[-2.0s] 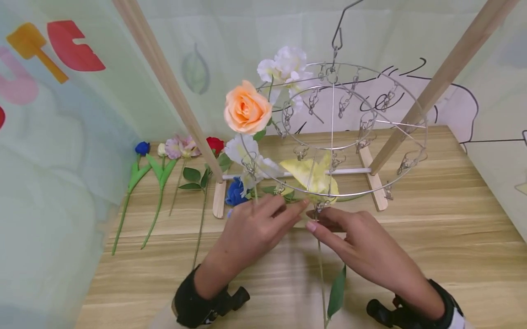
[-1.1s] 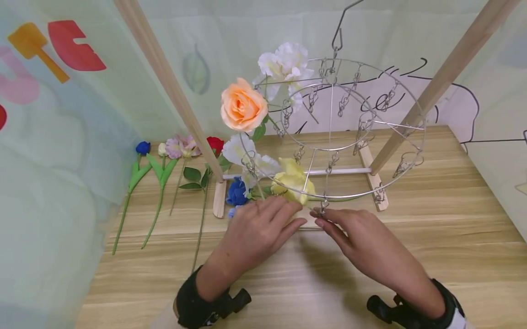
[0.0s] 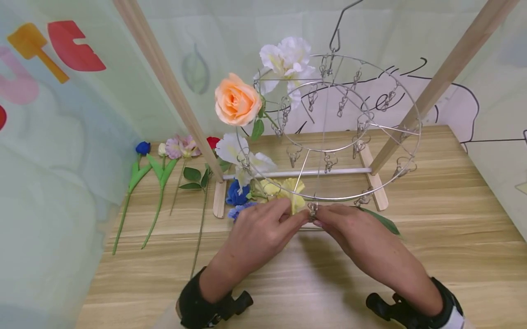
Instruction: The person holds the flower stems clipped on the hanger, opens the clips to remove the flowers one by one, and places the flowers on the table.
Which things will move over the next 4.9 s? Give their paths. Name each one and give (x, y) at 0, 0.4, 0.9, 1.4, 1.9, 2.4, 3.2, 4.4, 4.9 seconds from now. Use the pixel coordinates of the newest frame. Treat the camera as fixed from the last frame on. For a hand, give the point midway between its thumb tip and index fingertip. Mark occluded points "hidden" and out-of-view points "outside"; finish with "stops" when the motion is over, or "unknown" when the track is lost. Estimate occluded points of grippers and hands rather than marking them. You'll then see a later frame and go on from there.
yellow iris flower: (288, 195) (287, 196) (288, 198) (290, 201) (290, 202) (288, 201) (276, 207) (261, 242) (257, 248)
left hand: (295, 214) (294, 214) (292, 218) (294, 221) (297, 221) (295, 221) (288, 230) (275, 261) (273, 268)
right hand: (302, 223) (301, 222) (299, 210) (297, 212) (301, 212) (303, 209) (303, 206) (308, 202) (321, 202)

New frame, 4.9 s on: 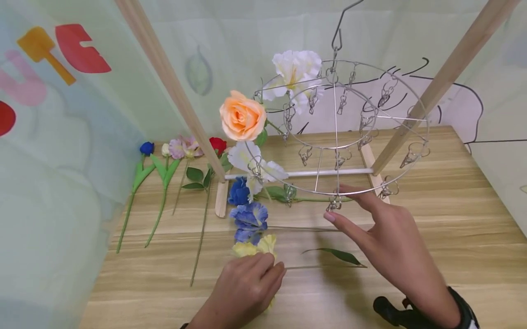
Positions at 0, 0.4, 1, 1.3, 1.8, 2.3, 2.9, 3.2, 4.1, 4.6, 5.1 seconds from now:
yellow iris flower: (258, 247) (256, 248) (257, 247) (257, 246) (260, 246) (261, 248) (258, 248) (257, 249) (260, 293) stops
white iris flower: (254, 164) (254, 164) (254, 164) (254, 164) (254, 164) (254, 164) (254, 164) (254, 164) (243, 179) (246, 188) (253, 186)
left hand: (273, 267) (270, 269) (267, 268) (265, 268) (266, 268) (264, 267) (262, 267) (270, 268) (273, 248) (253, 209) (262, 205)
right hand: (321, 201) (331, 210) (340, 211) (341, 211) (345, 212) (354, 210) (287, 199) (281, 196) (312, 206) (330, 212) (360, 219)

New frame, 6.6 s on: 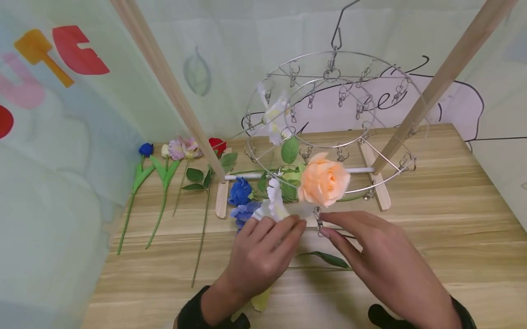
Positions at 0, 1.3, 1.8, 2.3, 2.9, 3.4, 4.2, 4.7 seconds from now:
white iris flower: (273, 207) (269, 206) (262, 202) (260, 201) (263, 202) (264, 202) (294, 219) (330, 238)
left hand: (291, 224) (290, 223) (284, 219) (281, 217) (283, 220) (282, 219) (298, 229) (297, 229)
right hand: (311, 225) (294, 214) (288, 211) (287, 214) (287, 210) (292, 222) (329, 232) (368, 232)

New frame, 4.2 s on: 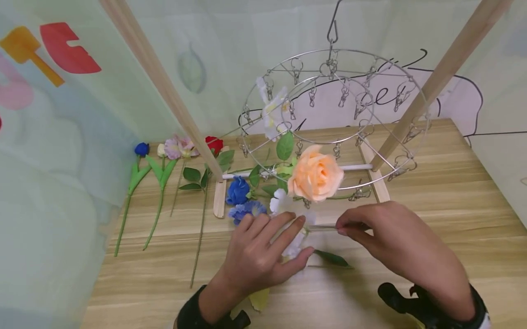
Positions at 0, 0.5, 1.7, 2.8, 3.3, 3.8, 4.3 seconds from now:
white iris flower: (293, 219) (329, 238) (388, 194) (440, 123) (432, 116) (416, 116) (406, 114)
right hand: (329, 231) (367, 230) (430, 203) (458, 158) (450, 148) (431, 143) (415, 145)

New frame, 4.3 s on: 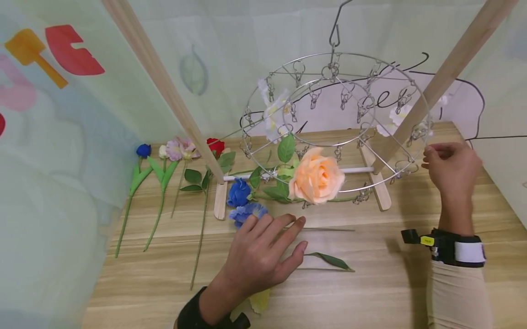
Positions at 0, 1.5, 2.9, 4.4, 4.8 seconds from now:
white iris flower: (408, 117) (381, 128) (371, 133) (367, 132) (367, 132)
left hand: (294, 230) (293, 228) (295, 231) (242, 193) (237, 174)
right hand: (416, 147) (387, 159) (380, 160) (425, 125) (450, 113)

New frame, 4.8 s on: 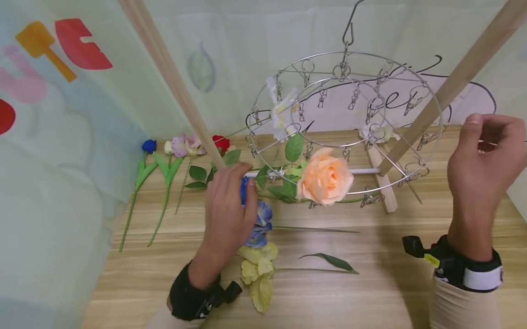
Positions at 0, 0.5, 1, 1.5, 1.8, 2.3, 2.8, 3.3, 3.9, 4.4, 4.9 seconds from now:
peach rose with leafy stem: (325, 177) (325, 177) (325, 177) (334, 179) (345, 184) (368, 206) (393, 207) (395, 209) (376, 217) (387, 193) (402, 189)
round metal clip hanger: (345, 118) (345, 118) (345, 118) (349, 116) (349, 115) (345, 114) (343, 116) (337, 115) (336, 112) (324, 116) (333, 118)
left hand: (244, 172) (251, 168) (256, 172) (260, 179) (266, 183) (283, 190) (292, 196) (291, 192) (283, 187) (287, 198) (279, 200)
right hand: (464, 116) (458, 133) (432, 155) (416, 162) (411, 165) (406, 171) (364, 189) (374, 199) (367, 203) (357, 188) (314, 207)

